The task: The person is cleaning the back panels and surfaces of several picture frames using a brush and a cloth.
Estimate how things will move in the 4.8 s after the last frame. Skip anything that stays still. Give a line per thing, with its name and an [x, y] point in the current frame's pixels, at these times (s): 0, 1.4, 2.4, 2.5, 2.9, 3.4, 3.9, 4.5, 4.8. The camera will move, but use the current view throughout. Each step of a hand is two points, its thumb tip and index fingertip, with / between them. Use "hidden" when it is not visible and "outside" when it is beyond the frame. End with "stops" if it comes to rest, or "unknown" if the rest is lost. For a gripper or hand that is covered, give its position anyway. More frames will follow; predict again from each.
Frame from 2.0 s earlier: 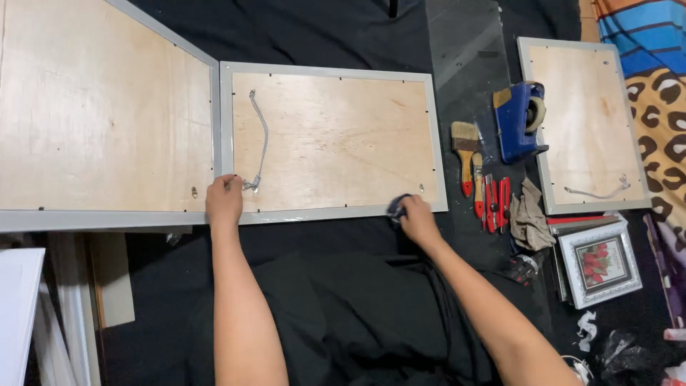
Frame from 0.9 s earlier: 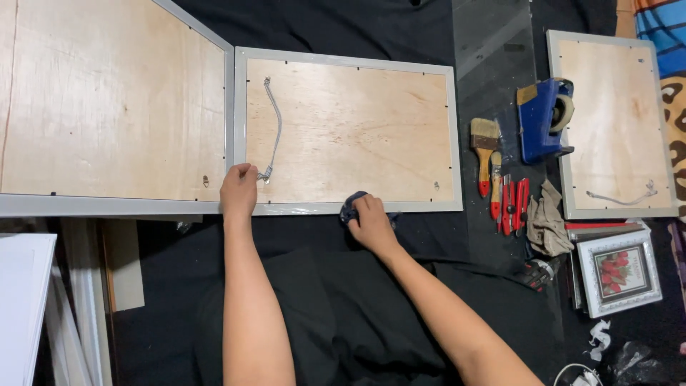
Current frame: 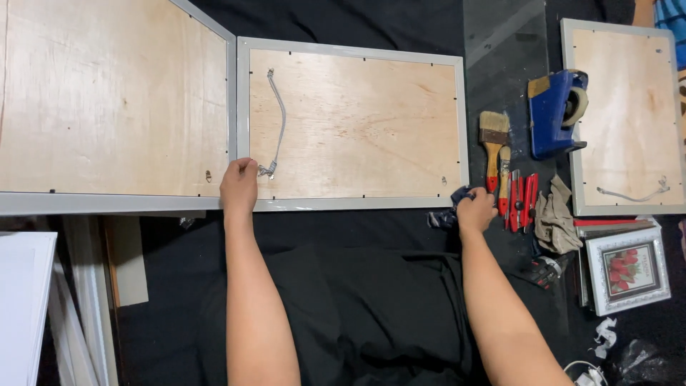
dark blue cloth: [454, 206] [306, 214] [238, 176] [239, 177] [240, 102] [246, 72] [239, 84] [281, 67] [336, 74]
left hand: [252, 163]/[249, 162] [229, 158]/[230, 151] [203, 162]/[210, 154] [201, 161]/[210, 154] [233, 160]/[235, 157] [269, 168]/[249, 158] [273, 169]/[260, 163] [276, 167]/[247, 155] [275, 168]/[249, 158]
right hand: [469, 200]/[469, 196] [319, 220]/[303, 211] [240, 208]/[226, 198] [245, 211]/[231, 203] [240, 116]/[231, 108] [242, 49]/[230, 31] [244, 104]/[230, 84] [282, 59]/[274, 43] [341, 64]/[337, 50]

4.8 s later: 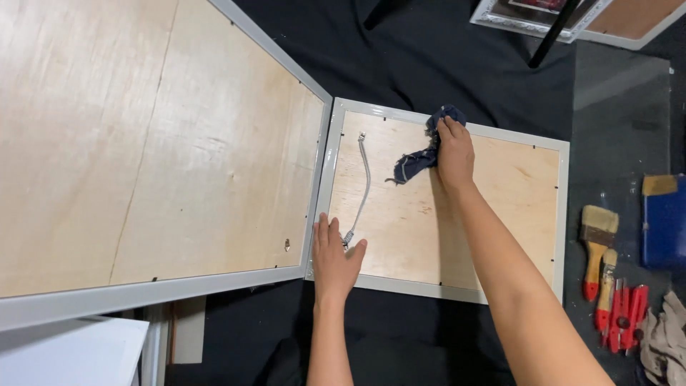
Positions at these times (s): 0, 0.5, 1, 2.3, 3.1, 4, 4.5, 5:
dark blue cloth: [432, 143] [491, 158] [535, 173] [510, 277] [534, 169] [497, 168] [401, 262] [432, 153]
left hand: [365, 240]/[336, 221] [352, 232]/[335, 220] [347, 233]/[333, 222] [346, 238]/[331, 227] [345, 242]/[334, 232] [350, 240]/[331, 226] [349, 243]/[332, 230] [330, 231]/[327, 223]
right hand: [440, 134]/[438, 119] [504, 147]/[502, 137] [552, 165]/[558, 152] [520, 287]/[527, 270] [520, 168]/[533, 156] [484, 171]/[502, 155] [397, 287]/[388, 259] [419, 161]/[434, 140]

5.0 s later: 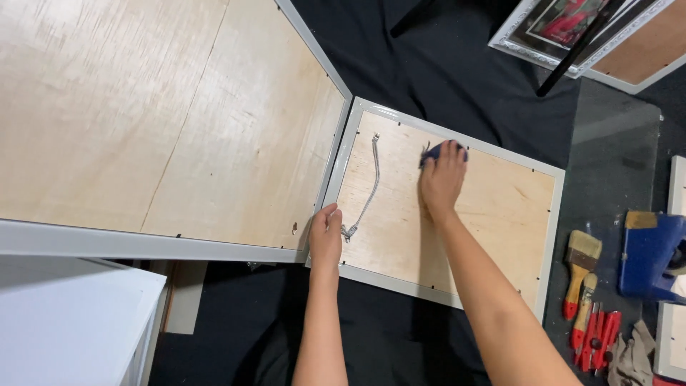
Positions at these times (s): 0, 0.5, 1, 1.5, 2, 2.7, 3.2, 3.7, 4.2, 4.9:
dark blue cloth: [441, 153] [391, 174] [373, 203] [361, 125] [351, 208] [370, 250] [523, 274] [360, 199] [500, 232] [358, 157]
left hand: [338, 212]/[335, 206] [335, 210]/[335, 203] [324, 205]/[325, 198] [328, 206]/[328, 198] [321, 207]/[324, 199] [325, 208]/[328, 203] [340, 216]/[330, 208] [337, 214]/[329, 206] [348, 219]/[334, 208] [349, 215]/[339, 208]
right hand: [428, 160]/[444, 142] [380, 185]/[388, 163] [369, 216]/[364, 197] [366, 126]/[363, 108] [360, 219]/[346, 196] [371, 267]/[365, 244] [517, 278]/[533, 271] [349, 214]/[348, 195] [493, 243]/[500, 228] [344, 171]/[349, 152]

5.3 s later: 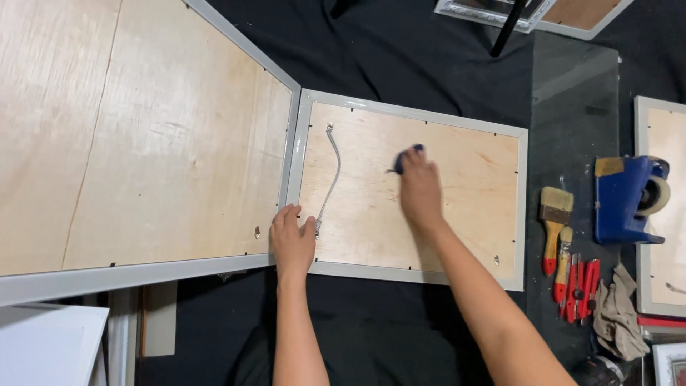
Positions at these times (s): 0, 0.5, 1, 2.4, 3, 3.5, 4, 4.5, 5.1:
dark blue cloth: [407, 159] [431, 140] [329, 109] [500, 156] [486, 252] [494, 166] [443, 248] [452, 138] [368, 244]
left hand: [311, 218]/[299, 209] [328, 222]/[300, 207] [326, 219]/[305, 204] [316, 220]/[302, 208] stops
right hand: [405, 173]/[402, 154] [425, 153]/[426, 139] [329, 130]/[319, 111] [491, 166]/[499, 151] [488, 272]/[482, 248] [489, 181]/[490, 159] [437, 269]/[432, 244] [445, 143]/[455, 127] [373, 265]/[359, 246]

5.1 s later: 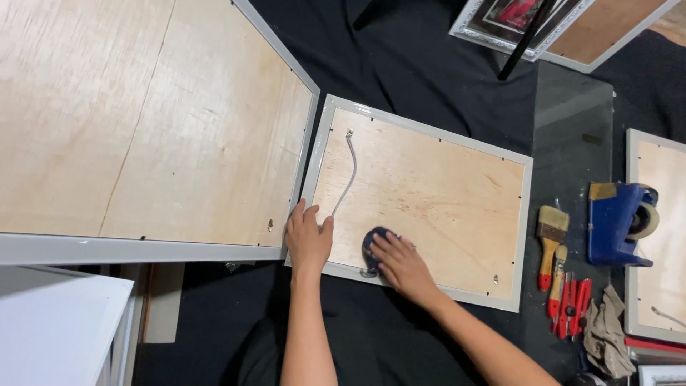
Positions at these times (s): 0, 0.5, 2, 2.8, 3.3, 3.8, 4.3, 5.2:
dark blue cloth: [376, 246] [401, 141] [334, 148] [320, 230] [433, 258] [507, 278] [506, 268] [328, 194]
left hand: [329, 218]/[317, 208] [317, 209]/[314, 204] [298, 205]/[303, 197] [288, 203]/[295, 195] [301, 209]/[301, 204] [332, 240]/[317, 210] [332, 239]/[323, 232] [326, 214]/[320, 215]
right hand: [380, 266]/[368, 246] [388, 154]/[395, 136] [331, 158]/[325, 141] [314, 259]/[302, 246] [426, 275]/[427, 250] [524, 269]/[534, 264] [490, 274]/[509, 259] [328, 219]/[319, 198]

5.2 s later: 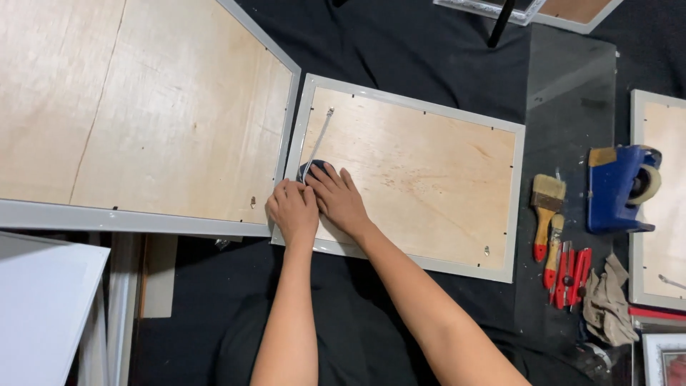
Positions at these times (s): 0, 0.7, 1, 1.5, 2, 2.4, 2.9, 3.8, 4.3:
dark blue cloth: [313, 170] [508, 182] [377, 170] [335, 154] [507, 162] [394, 139] [324, 98] [411, 126] [499, 151]
left hand: [309, 189]/[304, 190] [329, 197]/[305, 185] [328, 191]/[317, 196] [324, 185]/[318, 195] [327, 186]/[317, 196] [327, 187]/[319, 200] [323, 185]/[318, 198] [317, 189]/[314, 201] [315, 190]/[310, 199]
right hand: [314, 196]/[304, 175] [494, 190]/[507, 179] [371, 183]/[366, 166] [333, 174]/[328, 151] [507, 164]/[513, 157] [384, 154]/[387, 134] [323, 117]/[317, 97] [406, 142]/[403, 122] [482, 159]/[497, 148]

